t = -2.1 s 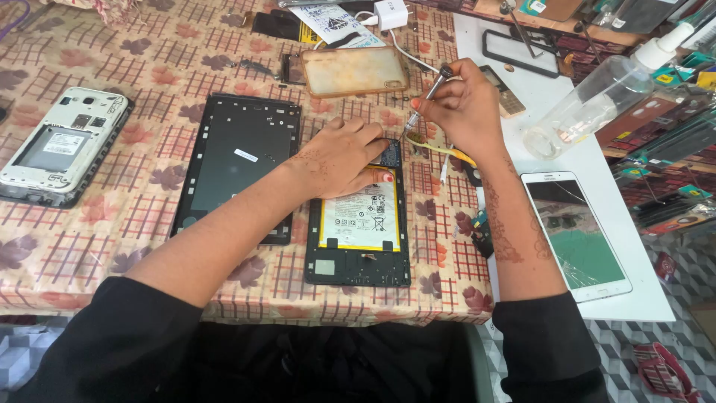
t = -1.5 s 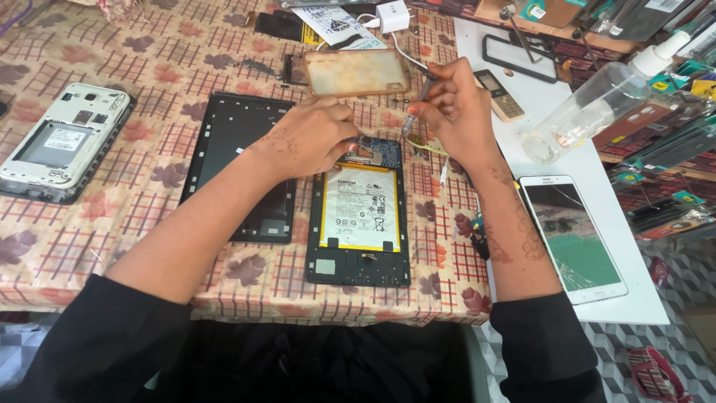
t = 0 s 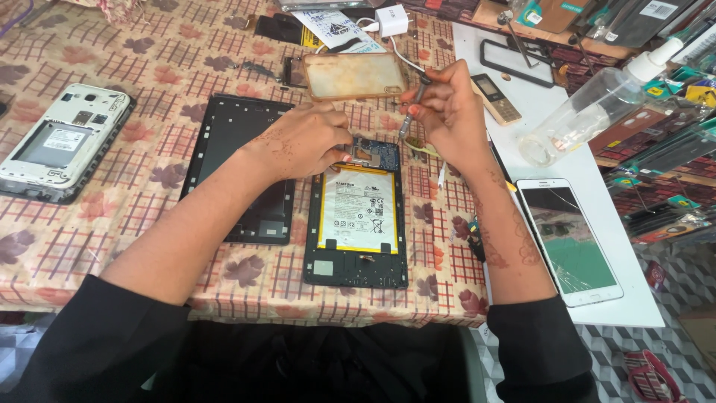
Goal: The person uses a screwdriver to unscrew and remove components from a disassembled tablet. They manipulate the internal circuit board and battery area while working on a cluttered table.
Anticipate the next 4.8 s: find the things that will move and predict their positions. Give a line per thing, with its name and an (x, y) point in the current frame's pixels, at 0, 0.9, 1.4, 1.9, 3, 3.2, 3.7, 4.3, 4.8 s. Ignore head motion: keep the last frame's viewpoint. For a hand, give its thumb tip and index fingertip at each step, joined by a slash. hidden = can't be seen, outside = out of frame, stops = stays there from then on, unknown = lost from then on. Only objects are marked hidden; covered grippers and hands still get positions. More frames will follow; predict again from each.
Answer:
silver precision screwdriver: (414, 104) (417, 106) (418, 103) (421, 107) (417, 104) (421, 98) (368, 135) (367, 136) (407, 96)
left hand: (346, 160)/(340, 148) (344, 161)/(340, 147) (344, 161)/(340, 147) (341, 162)/(342, 147) (351, 187)/(350, 178) (353, 179)/(345, 168) (328, 160)/(318, 145) stops
right hand: (409, 104)/(427, 76) (411, 105)/(440, 83) (414, 102)/(442, 81) (414, 103)/(448, 85) (416, 112)/(440, 75) (416, 99)/(447, 57) (368, 145)/(383, 96) (369, 145)/(383, 97) (407, 95)/(443, 60)

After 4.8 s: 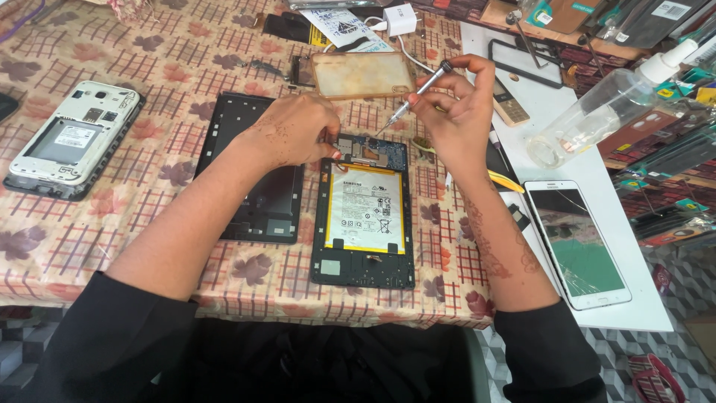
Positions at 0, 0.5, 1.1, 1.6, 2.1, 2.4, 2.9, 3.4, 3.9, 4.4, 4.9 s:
silver precision screwdriver: (415, 96) (408, 106) stops
left hand: (333, 159)/(323, 143) (334, 160)/(323, 144) (333, 160)/(323, 144) (334, 159)/(323, 145) (333, 159)/(324, 145) (334, 160)/(323, 146) (334, 160)/(323, 147) (342, 150)/(357, 138) (343, 152)/(358, 140) (343, 149)/(357, 141) (341, 148)/(352, 142)
right hand: (414, 96)/(451, 61) (409, 106)/(442, 83) (406, 110)/(438, 89) (407, 110)/(439, 90) (405, 110)/(438, 90) (405, 110)/(437, 88) (399, 108)/(434, 82) (398, 109)/(433, 84) (398, 109)/(433, 86) (405, 105)/(442, 83) (401, 107)/(435, 80)

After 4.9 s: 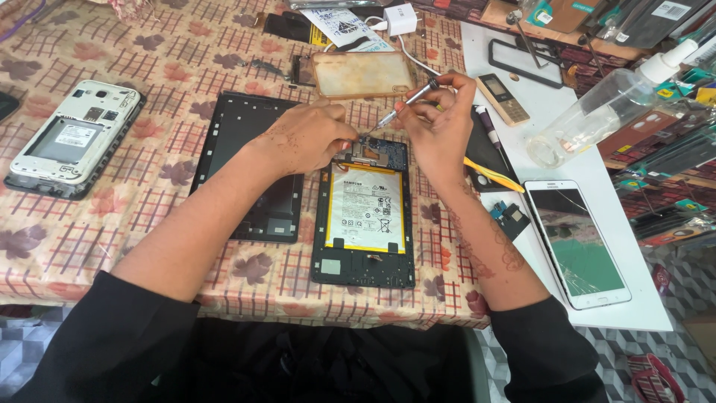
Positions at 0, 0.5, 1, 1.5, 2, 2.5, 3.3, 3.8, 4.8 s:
silver precision screwdriver: (405, 105) (401, 108) (402, 107) (403, 109) (402, 109) (403, 108) (387, 110) (378, 114) (385, 103)
left hand: (342, 147)/(353, 141) (341, 147)/(354, 140) (341, 148)/(353, 141) (341, 148)/(352, 141) (342, 150)/(353, 140) (342, 150)/(353, 140) (343, 152)/(353, 141) (342, 152)/(353, 141) (303, 133)/(304, 130)
right hand: (402, 106)/(436, 79) (398, 107)/(434, 81) (399, 107)/(434, 80) (402, 108)/(437, 83) (401, 107)/(436, 84) (402, 107)/(437, 84) (383, 112)/(413, 83) (370, 122)/(399, 92) (376, 106)/(403, 70)

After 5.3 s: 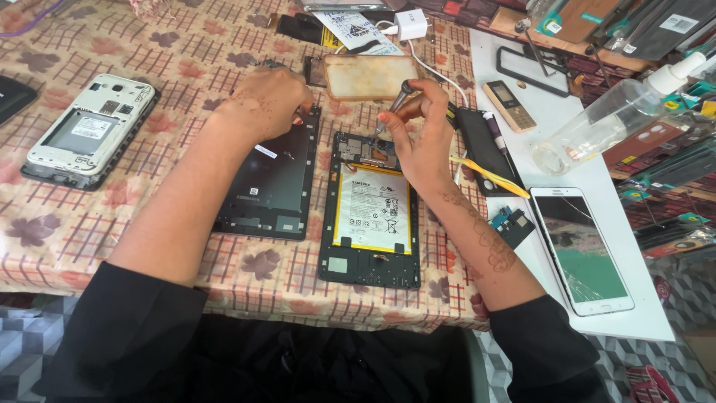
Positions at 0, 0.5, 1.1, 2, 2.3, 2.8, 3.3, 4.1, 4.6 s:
silver precision screwdriver: (393, 109) (393, 109) (388, 110) (385, 109) (384, 110) (387, 113) (397, 109) (402, 117) (380, 139)
left hand: (293, 118)/(303, 111) (296, 121)/(300, 117) (353, 195)/(353, 180) (346, 175)/(344, 154) (342, 176)/(341, 153) (339, 177)/(348, 156) (345, 176)/(341, 151) (341, 177)/(345, 156) (341, 177)/(346, 159)
right hand: (384, 112)/(414, 83) (381, 111)/(413, 84) (381, 120)/(407, 87) (369, 120)/(402, 77) (379, 111)/(397, 79) (371, 121)/(407, 87) (390, 106)/(423, 86) (400, 125)/(428, 80) (375, 154)/(392, 97)

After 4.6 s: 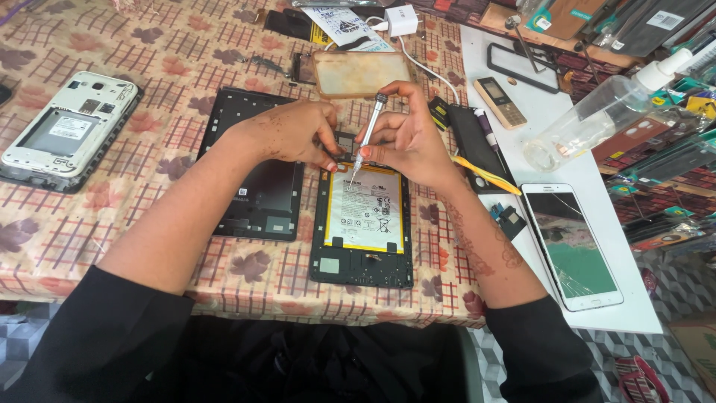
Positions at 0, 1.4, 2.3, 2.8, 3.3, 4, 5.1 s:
silver precision screwdriver: (368, 135) (414, 118) (411, 122) (412, 120) (412, 121) stops
right hand: (363, 151)/(380, 93) (417, 126)/(434, 80) (414, 127)/(429, 81) (405, 122)/(428, 80) (403, 123)/(429, 82) (404, 128)/(426, 85) (405, 127)/(424, 88)

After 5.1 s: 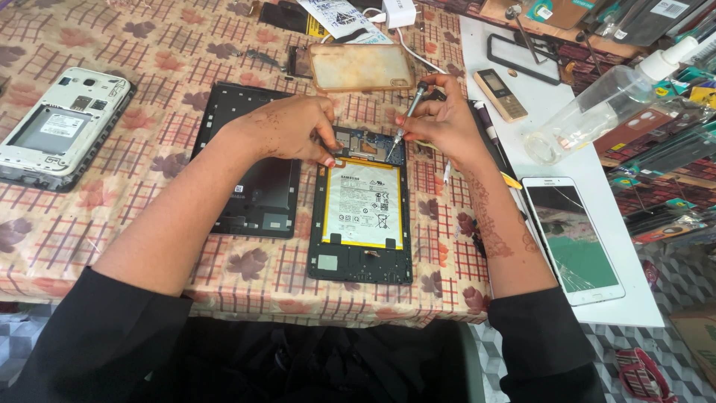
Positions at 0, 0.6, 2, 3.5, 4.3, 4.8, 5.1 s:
right hand: (401, 120)/(420, 80) (405, 123)/(422, 81) (406, 120)/(422, 80) (402, 111)/(424, 86) (403, 121)/(422, 85) (411, 114)/(434, 92) (416, 114)/(445, 96)

